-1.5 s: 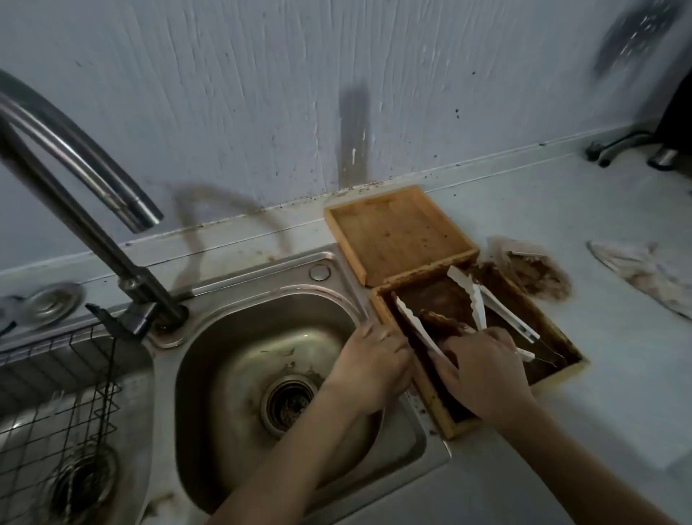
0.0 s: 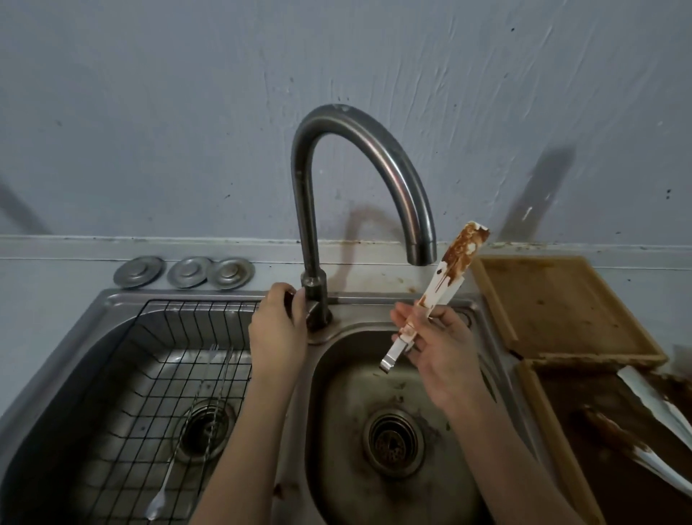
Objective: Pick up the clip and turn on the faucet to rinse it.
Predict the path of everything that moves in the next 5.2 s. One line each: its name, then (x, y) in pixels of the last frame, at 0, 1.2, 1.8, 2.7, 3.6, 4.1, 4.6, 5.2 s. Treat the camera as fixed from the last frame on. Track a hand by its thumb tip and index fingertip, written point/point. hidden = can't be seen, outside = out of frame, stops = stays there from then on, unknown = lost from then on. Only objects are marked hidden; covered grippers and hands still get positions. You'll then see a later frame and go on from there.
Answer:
white kitchen tongs: (437, 292) (423, 312) (422, 314) (404, 339) (400, 336) (398, 333) (389, 347) (395, 363)
metal faucet lever handle: (296, 304) (294, 312) (292, 314) (296, 318) stops
left hand: (299, 290)/(296, 294) (286, 303)/(293, 314) (292, 310)/(287, 299) (371, 371)/(382, 388) (373, 371)/(380, 381) (418, 405)/(425, 406) (394, 363)/(399, 353) (388, 353)/(406, 368)
right hand: (408, 309)/(413, 310) (407, 322)/(403, 313) (406, 324)/(400, 314) (392, 342)/(372, 351) (379, 342)/(366, 345) (398, 338)/(381, 352) (391, 351)/(402, 377) (401, 361)/(413, 395)

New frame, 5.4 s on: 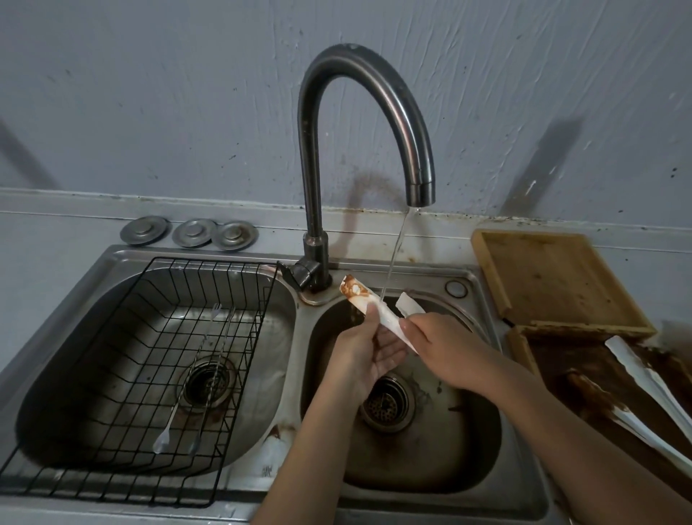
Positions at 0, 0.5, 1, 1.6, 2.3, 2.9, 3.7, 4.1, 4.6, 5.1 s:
white kitchen tongs: (391, 318) (398, 333) (414, 343) (418, 344) (420, 341) (423, 329) (455, 322) (455, 320) (440, 322) (438, 326)
left hand: (381, 307)/(401, 325) (391, 313)/(406, 343) (364, 306)/(412, 352) (391, 317)/(420, 360) (366, 313)/(370, 316) (364, 292)/(370, 302) (376, 315)/(392, 317) (389, 318)/(386, 308) (370, 281)/(387, 274) (381, 280)/(388, 285)
right hand: (396, 318)/(408, 349) (409, 338)/(423, 368) (430, 357)/(443, 384) (434, 362)/(446, 387) (433, 360)/(452, 386) (437, 347)/(428, 327) (484, 322)/(483, 332) (481, 323)/(480, 326) (464, 322)/(457, 328) (463, 319)/(459, 355)

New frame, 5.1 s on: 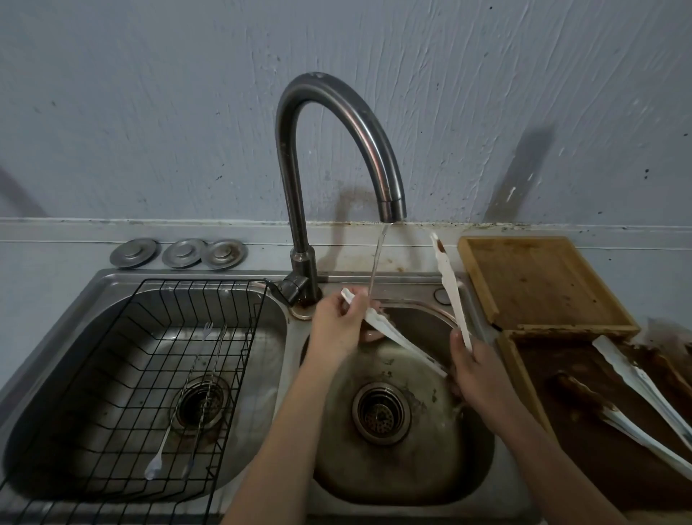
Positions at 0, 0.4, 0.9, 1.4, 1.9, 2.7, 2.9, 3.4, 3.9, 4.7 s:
white kitchen tongs: (425, 336) (426, 340) (429, 330) (416, 315) (421, 263) (371, 321) (371, 329) (383, 328) (382, 327) (401, 350)
left hand: (366, 293)/(374, 297) (365, 300)/(374, 302) (411, 311)/(411, 290) (322, 287)/(337, 284) (413, 307)/(414, 285) (388, 335)/(394, 331) (371, 320)/(379, 321) (389, 331)/(386, 322) (391, 325)/(408, 332) (377, 317)/(410, 348)
right hand: (449, 327)/(447, 363) (447, 345)/(449, 372) (426, 373)/(429, 387) (435, 318)/(435, 338) (438, 294)/(428, 296) (402, 337)/(404, 350) (397, 341)/(400, 356) (400, 352)/(403, 350) (407, 328)/(416, 352) (429, 346)/(442, 374)

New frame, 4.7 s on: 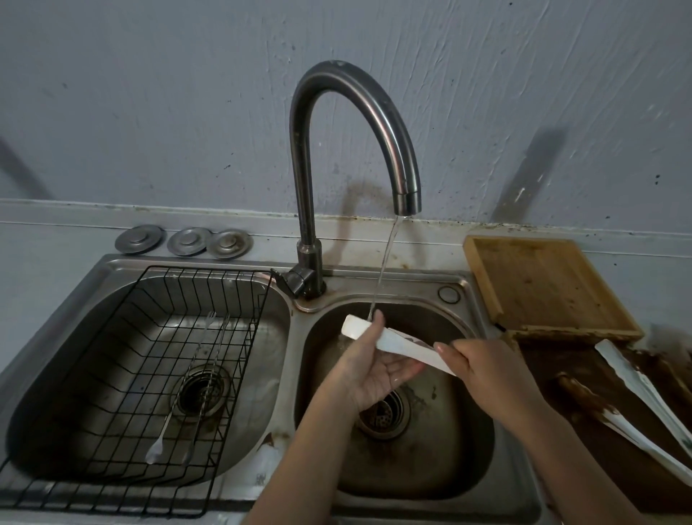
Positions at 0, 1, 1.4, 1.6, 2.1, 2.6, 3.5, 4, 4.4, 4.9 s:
white kitchen tongs: (405, 345) (421, 336) (432, 329) (440, 325) (434, 319) (441, 327) (421, 326) (409, 335) (407, 322) (407, 313)
left hand: (382, 312)/(414, 343) (367, 301)/(359, 316) (352, 314)/(360, 322) (366, 300)/(364, 314) (383, 307)/(364, 294) (371, 306)/(371, 295) (360, 271)/(375, 271) (363, 284)/(369, 264) (371, 321)/(372, 294) (350, 309)/(364, 285)
right hand: (434, 342)/(445, 370) (454, 343)/(475, 375) (449, 354)/(473, 338) (453, 338)/(489, 303) (437, 337)/(469, 327) (471, 319)/(468, 315) (447, 320)/(428, 331) (407, 380)/(415, 343) (430, 331)/(447, 318) (424, 311)/(447, 313)

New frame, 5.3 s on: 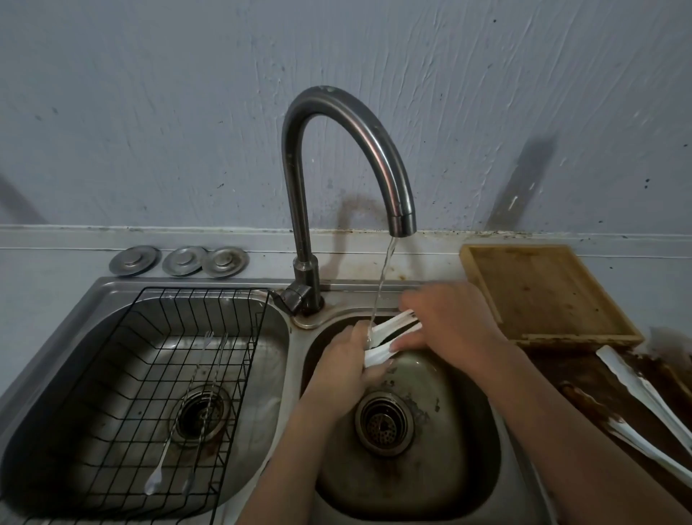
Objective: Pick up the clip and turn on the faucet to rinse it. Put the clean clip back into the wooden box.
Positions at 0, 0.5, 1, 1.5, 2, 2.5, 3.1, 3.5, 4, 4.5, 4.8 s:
white kitchen tongs: (389, 338) (371, 332) (358, 362) (355, 328) (377, 321) (403, 297) (389, 380) (499, 299) (535, 289) (539, 299) (539, 299)
left hand: (393, 357)/(379, 333) (353, 328)/(379, 372) (355, 327)/(366, 369) (283, 311)/(283, 315) (283, 295)/(281, 297) (290, 302)/(277, 287) (293, 299)/(283, 290) (386, 312)/(333, 287) (490, 334)/(507, 308) (498, 359)/(525, 328) (515, 400)/(544, 383)
right hand: (380, 334)/(398, 300) (373, 260)/(366, 273) (368, 382)/(374, 338) (359, 343)/(372, 359) (372, 314)/(369, 349) (381, 318)/(395, 308) (389, 400)/(406, 390) (483, 301)/(512, 274) (528, 300)/(559, 276) (591, 299)/(597, 281) (655, 404)/(655, 398)

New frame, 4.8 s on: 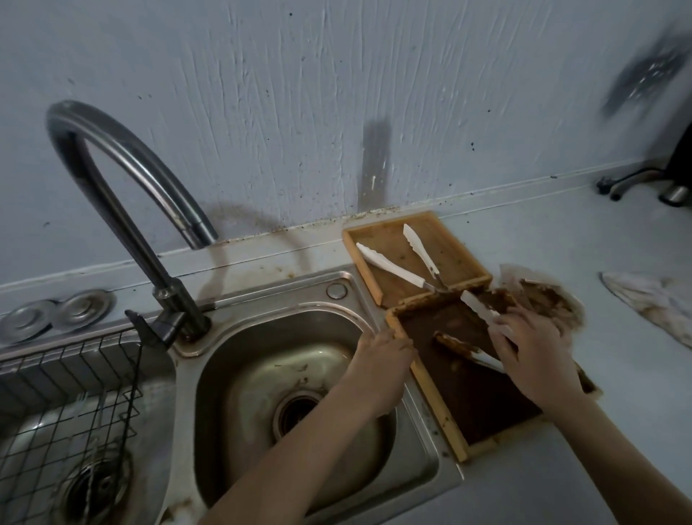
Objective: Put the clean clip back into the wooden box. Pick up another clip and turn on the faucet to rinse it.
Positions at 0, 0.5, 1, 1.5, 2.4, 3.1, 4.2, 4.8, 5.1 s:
white kitchen tongs: (487, 339) (496, 338) (406, 295) (274, 312) (266, 314) (258, 314) (252, 317) (235, 331) (233, 343)
metal faucet lever handle: (154, 329) (154, 329) (154, 329) (154, 329) (157, 326) (155, 327) (152, 328) (141, 336) (141, 336)
left hand: (395, 363)/(417, 340) (379, 372)/(405, 348) (309, 304)/(329, 286) (131, 324)/(98, 291) (126, 316)/(139, 326) (122, 321)/(137, 332) (121, 326)/(141, 332) (275, 380)/(271, 347) (268, 386)/(271, 352)
right hand: (494, 330)/(496, 326) (509, 355)/(507, 360) (429, 295)/(415, 291) (294, 316)/(287, 318) (291, 311)/(281, 310) (291, 311)/(282, 311) (282, 318)/(277, 320) (251, 333)/(246, 337) (244, 367)/(244, 344)

